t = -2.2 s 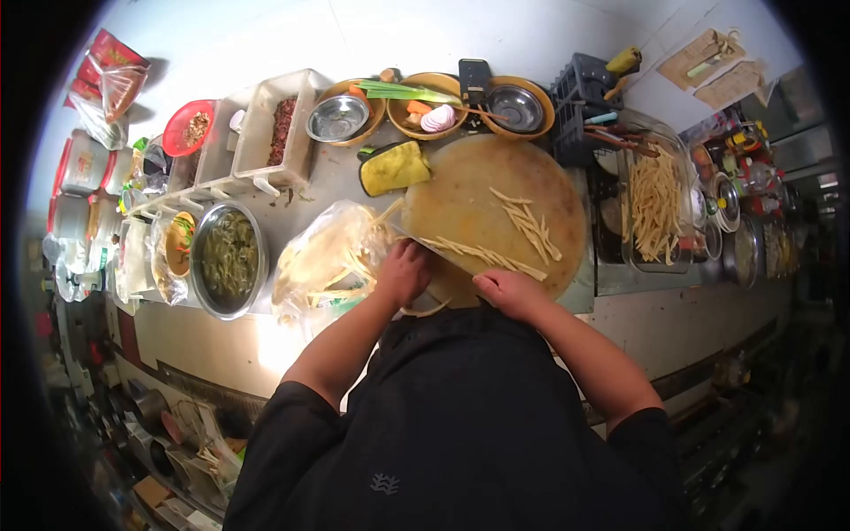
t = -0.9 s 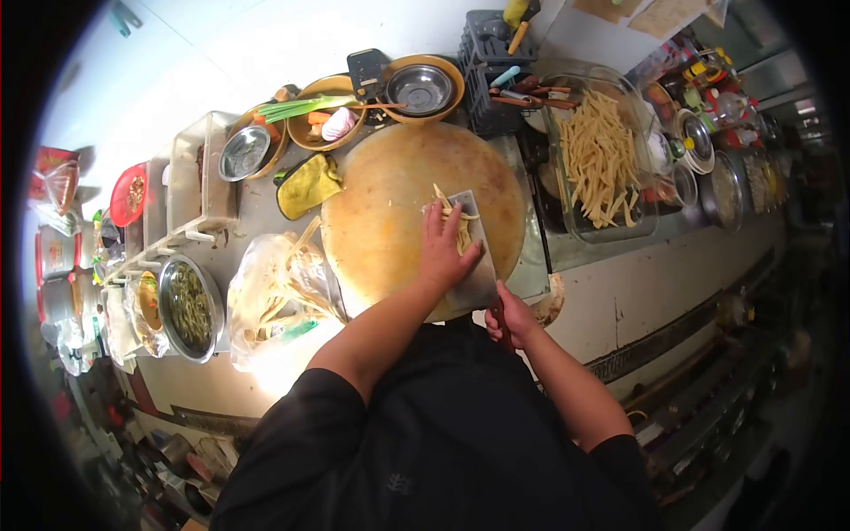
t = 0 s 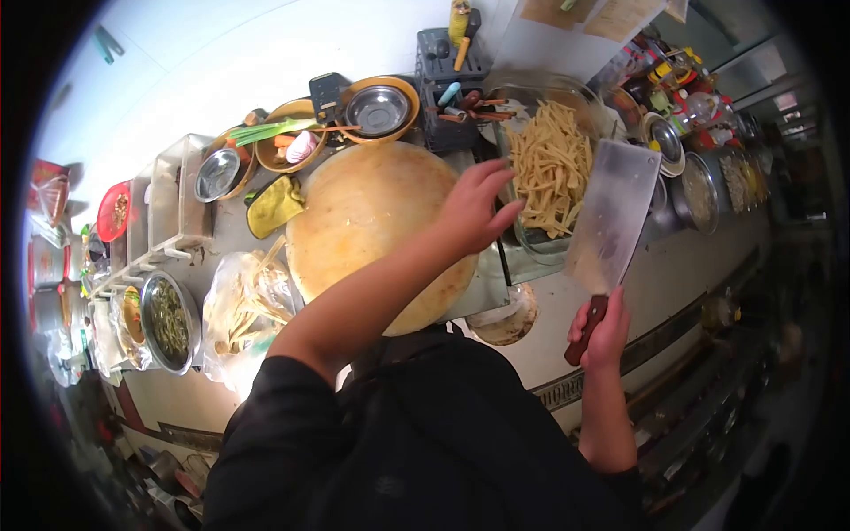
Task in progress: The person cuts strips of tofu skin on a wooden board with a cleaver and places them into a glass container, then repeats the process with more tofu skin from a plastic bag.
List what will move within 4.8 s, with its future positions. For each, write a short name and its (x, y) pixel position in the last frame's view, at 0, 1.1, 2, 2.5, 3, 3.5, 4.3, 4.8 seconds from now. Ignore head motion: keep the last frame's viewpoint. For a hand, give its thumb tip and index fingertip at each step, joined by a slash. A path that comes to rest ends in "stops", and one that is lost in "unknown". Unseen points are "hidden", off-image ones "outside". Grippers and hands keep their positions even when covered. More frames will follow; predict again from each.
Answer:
cleaver with wooden handle: (612, 223) (435, 256) (442, 249) stops
long tofu skin strip: hidden (214, 328) (198, 316) (198, 316) (198, 316) (198, 316) (276, 229) (343, 238)
left hand: (517, 208)/(510, 169) (370, 273)/(365, 261) (272, 282)/(269, 289) (252, 280)/(255, 278) (231, 289)/(223, 289) (258, 327)/(248, 311) (333, 247)/(336, 234) (394, 277)/(403, 263)
right hand: (618, 288)/(593, 305) (467, 287)/(463, 308) (470, 283)/(467, 306) (469, 283)/(464, 303) stops

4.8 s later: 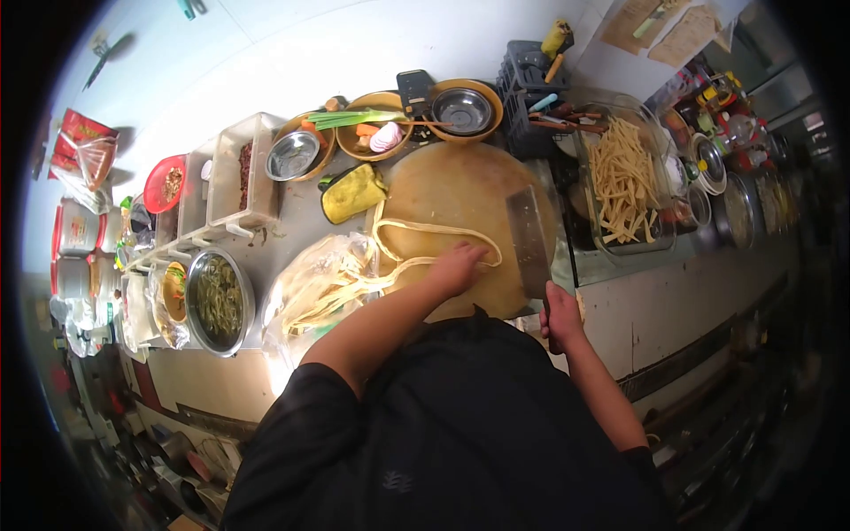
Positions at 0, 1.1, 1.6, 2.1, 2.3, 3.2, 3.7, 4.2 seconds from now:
cleaver with wooden handle: (529, 247) (534, 289) (542, 275) (523, 262) (523, 252) (512, 259) (510, 255) (501, 250)
left hand: (476, 270)/(485, 258) (477, 282)/(484, 273) (476, 246)/(485, 234) (490, 272)/(498, 251) (495, 271)/(500, 249) (491, 272)/(499, 250) (485, 271)/(493, 246) (475, 267)/(476, 241)
right hand: (550, 283)/(539, 297) (564, 331)/(564, 334) (570, 317)/(566, 331) (558, 302)/(559, 301) (556, 294)/(556, 294) (536, 287)/(538, 285) (531, 282)/(533, 280) (537, 281)/(543, 278)

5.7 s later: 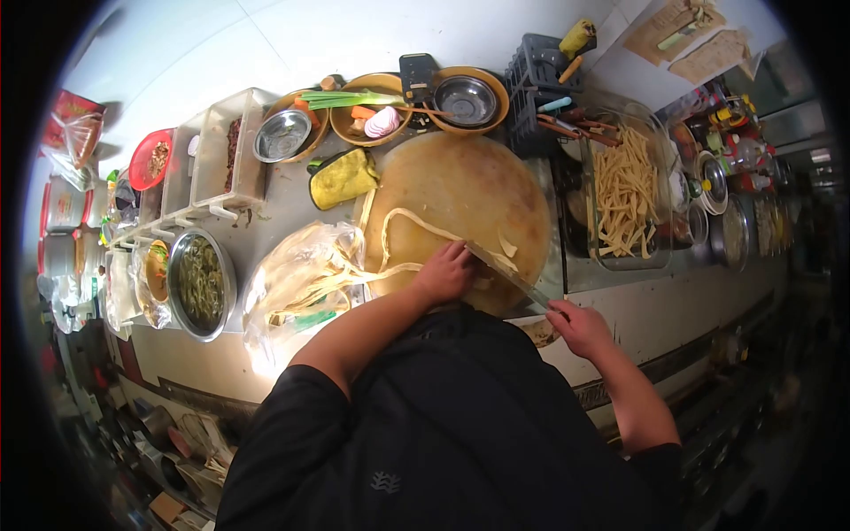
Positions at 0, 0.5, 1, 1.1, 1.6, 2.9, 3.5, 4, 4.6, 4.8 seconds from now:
cleaver with wooden handle: (510, 277) (515, 273) (504, 269) (504, 274) (483, 261) (457, 256) (507, 234) (500, 255) stops
long tofu skin strip: (414, 219) (410, 217) (407, 216) (408, 215) (407, 215) (398, 213) (448, 240) (448, 245) (445, 236) (436, 235)
left hand: (471, 278)/(476, 262) (471, 279)/(476, 262) (468, 281)/(467, 266) (468, 279)/(465, 267) (463, 277)/(466, 253) (444, 267)/(446, 244) (455, 247)/(459, 243) (432, 255)/(437, 244) (441, 252)/(449, 237) (454, 266)/(463, 243)
right hand: (549, 314)/(551, 308) (554, 301)/(553, 295) (540, 293)/(538, 289) (538, 297)/(536, 292) (521, 291)/(520, 287) (488, 281)/(492, 283) (535, 275)/(534, 279) (537, 294)/(536, 294) (536, 300)/(534, 302) (536, 301)/(535, 302)

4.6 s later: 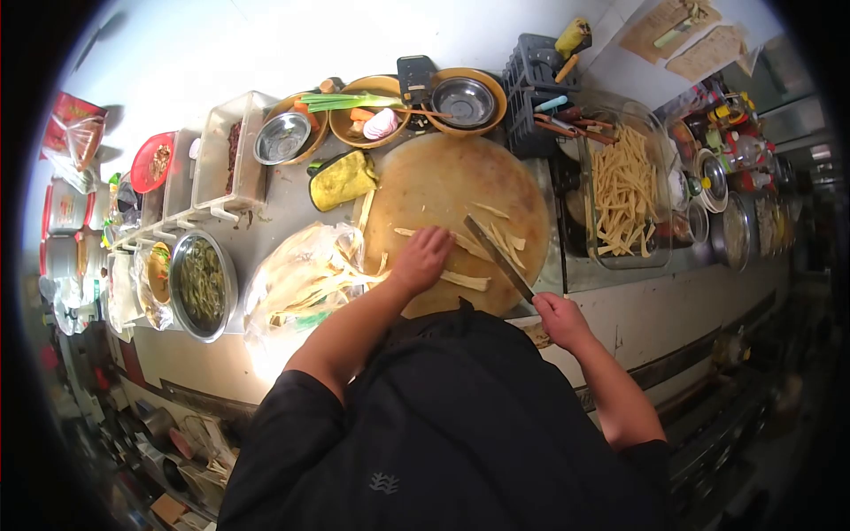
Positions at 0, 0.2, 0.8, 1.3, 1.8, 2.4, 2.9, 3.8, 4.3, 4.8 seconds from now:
cleaver with wooden handle: (501, 259) (502, 259) (490, 267) (484, 250) (472, 254) (468, 263) (458, 258) (442, 256) (433, 252) (487, 241)
long tofu skin strip: (444, 236) (435, 235) (423, 235) (420, 235) (418, 234) (413, 231) (411, 229) (404, 227) (405, 230) hidden
bunch of cut tofu skin strips: (503, 242) (503, 242) (503, 242) (503, 242) (503, 242) (503, 242) (503, 242) (503, 242) (503, 242) (461, 229)
left hand: (440, 252)/(448, 238) (453, 266)/(462, 244) (456, 271)/(463, 249) (455, 272)/(464, 248) (455, 274)/(459, 250) (437, 266)/(437, 238) (434, 266)/(436, 240) (419, 262)/(421, 237) (418, 263)/(416, 238) (443, 254)/(446, 235)
right hand: (534, 300)/(533, 302) (535, 300)/(534, 301) (528, 303)/(532, 298) (520, 284)/(521, 282) (507, 286)/(509, 284) (505, 285)/(507, 285) (492, 276)/(495, 277) (480, 276)/(485, 278) (467, 275)/(472, 275) (516, 287)/(517, 285)

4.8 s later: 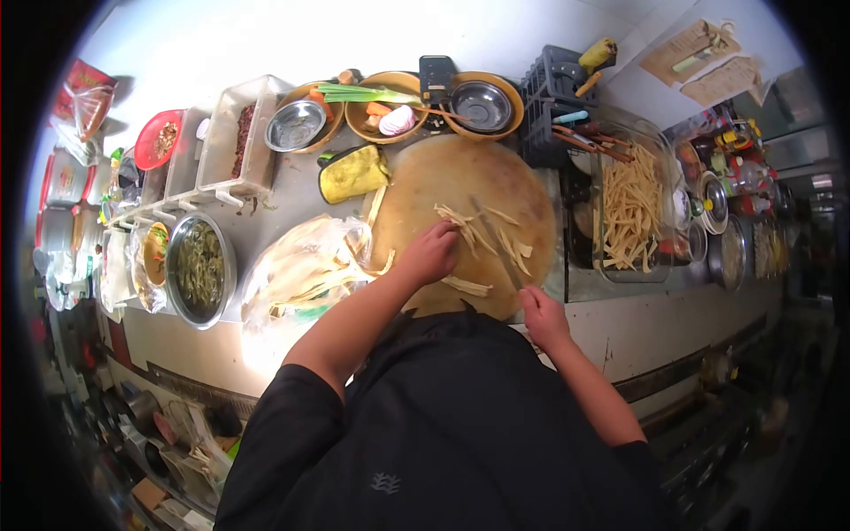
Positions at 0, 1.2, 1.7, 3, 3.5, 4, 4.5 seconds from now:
cleaver with wooden handle: (497, 246) (600, 264) (661, 289) (532, 260) (530, 260) (493, 279) (479, 285)
long tofu skin strip: (458, 284) (458, 284) hidden (446, 256) (441, 244) (438, 245) (433, 243)
bunch of cut tofu skin strips: (483, 232) (632, 230) hidden hidden hidden hidden hidden
left hand: (451, 256)/(455, 237) (607, 242)/(603, 205) (627, 203)/(621, 200) (412, 255)/(418, 246) (447, 282)/(458, 270) (451, 297)/(466, 276) (452, 299)/(463, 277)
right hand: (523, 293)/(522, 292) (609, 312)/(590, 339) (652, 344)/(629, 355) (551, 304)/(542, 319) (549, 304)/(537, 314) (523, 325)/(520, 323) (509, 327)/(510, 321)

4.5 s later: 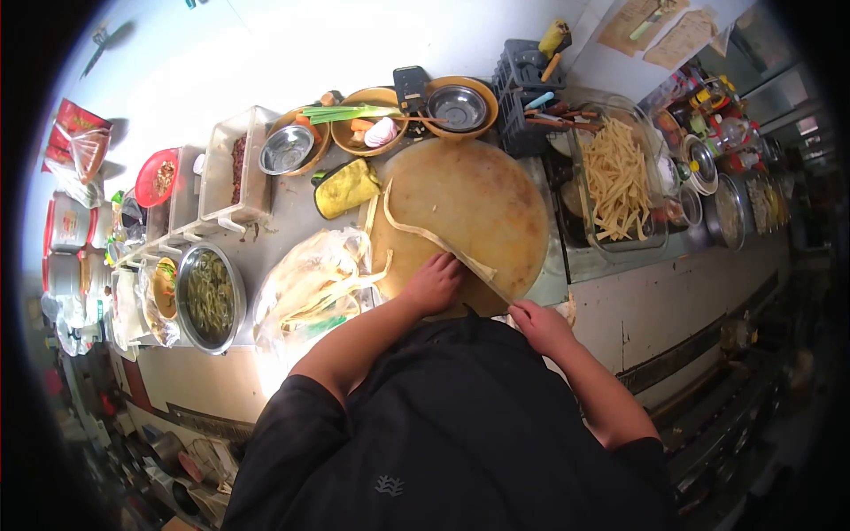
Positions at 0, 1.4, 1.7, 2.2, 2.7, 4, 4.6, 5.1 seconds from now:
cleaver with wooden handle: (478, 275) (459, 263) (447, 243) (442, 244) (437, 245) (495, 253) (488, 257) (482, 262)
long tofu skin strip: (425, 235) (403, 228) (399, 225) (390, 222) (386, 221) (450, 255) (455, 254) (448, 245)
left hand: (455, 294)/(463, 271) (441, 281)/(446, 249) (440, 280)/(445, 249) (434, 270)/(436, 237) (426, 265)/(429, 236) (454, 266)/(451, 259) stops
right hand: (513, 310)/(514, 307) (485, 288)/(486, 289) (477, 277)/(479, 277) (472, 273)/(475, 273) (467, 276)/(470, 276) (523, 294)/(520, 302) (517, 302)/(513, 310) (509, 302)/(506, 320)

